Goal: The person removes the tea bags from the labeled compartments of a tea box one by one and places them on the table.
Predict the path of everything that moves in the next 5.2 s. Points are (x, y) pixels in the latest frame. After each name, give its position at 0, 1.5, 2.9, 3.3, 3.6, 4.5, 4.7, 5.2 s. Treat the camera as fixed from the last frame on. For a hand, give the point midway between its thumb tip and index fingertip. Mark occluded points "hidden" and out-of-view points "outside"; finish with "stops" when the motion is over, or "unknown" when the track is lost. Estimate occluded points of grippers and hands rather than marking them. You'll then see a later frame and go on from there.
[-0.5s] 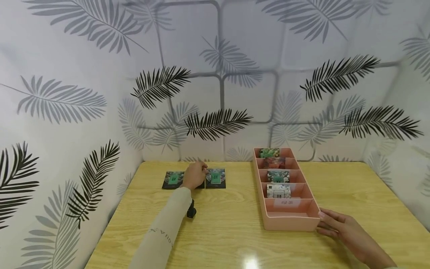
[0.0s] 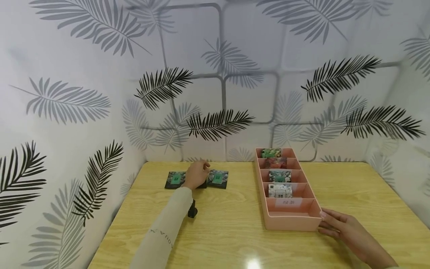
white and black tea bag: (280, 191) (280, 191) (280, 191) (287, 191) (289, 191) (287, 187) (285, 185) (277, 176)
left hand: (212, 165) (263, 177) (271, 181) (276, 185) (277, 187) (277, 178) (276, 174) (267, 166)

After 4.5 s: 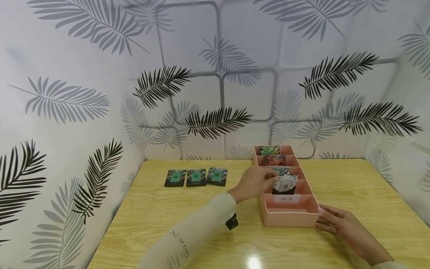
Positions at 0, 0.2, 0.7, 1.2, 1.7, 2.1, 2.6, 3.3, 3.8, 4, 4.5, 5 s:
white and black tea bag: (285, 185) (283, 182) (275, 173) (262, 169) (253, 167) (248, 168) (243, 170) stops
left hand: (275, 175) (274, 172) (265, 163) (252, 158) (244, 156) (240, 157) (236, 158) (236, 160) (235, 161) (233, 163) stops

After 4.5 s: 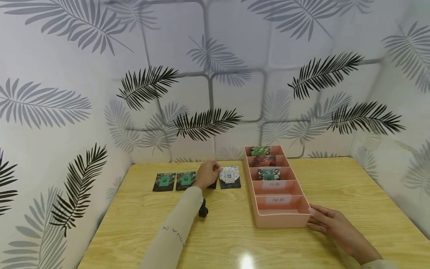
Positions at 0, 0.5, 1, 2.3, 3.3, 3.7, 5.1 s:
white and black tea bag: (230, 177) (230, 177) (228, 186) stops
left hand: (222, 166) (222, 167) (222, 163) (251, 164) (258, 168) (260, 167) (264, 171)

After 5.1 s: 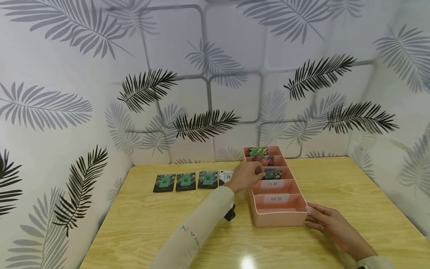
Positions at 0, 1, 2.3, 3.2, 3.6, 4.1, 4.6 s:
teal floral tea bag: (271, 174) (272, 173) (258, 175) (240, 183) (229, 186) (213, 193) (198, 197)
left hand: (262, 171) (261, 165) (244, 165) (229, 170) (218, 173) (204, 178) (190, 182)

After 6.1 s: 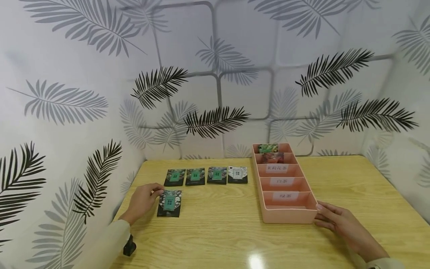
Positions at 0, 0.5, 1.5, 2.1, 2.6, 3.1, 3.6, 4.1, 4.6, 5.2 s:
left hand: (170, 186) (168, 186) (167, 185) (173, 178) (181, 172) (193, 167) (205, 162) (219, 160) (236, 160) (251, 159)

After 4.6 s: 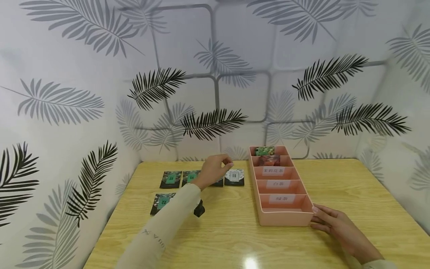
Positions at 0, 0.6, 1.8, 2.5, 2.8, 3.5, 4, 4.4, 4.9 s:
left hand: (233, 162) (248, 161) (259, 153) (261, 157) (262, 160) (263, 157) (257, 153) (256, 153) (253, 149)

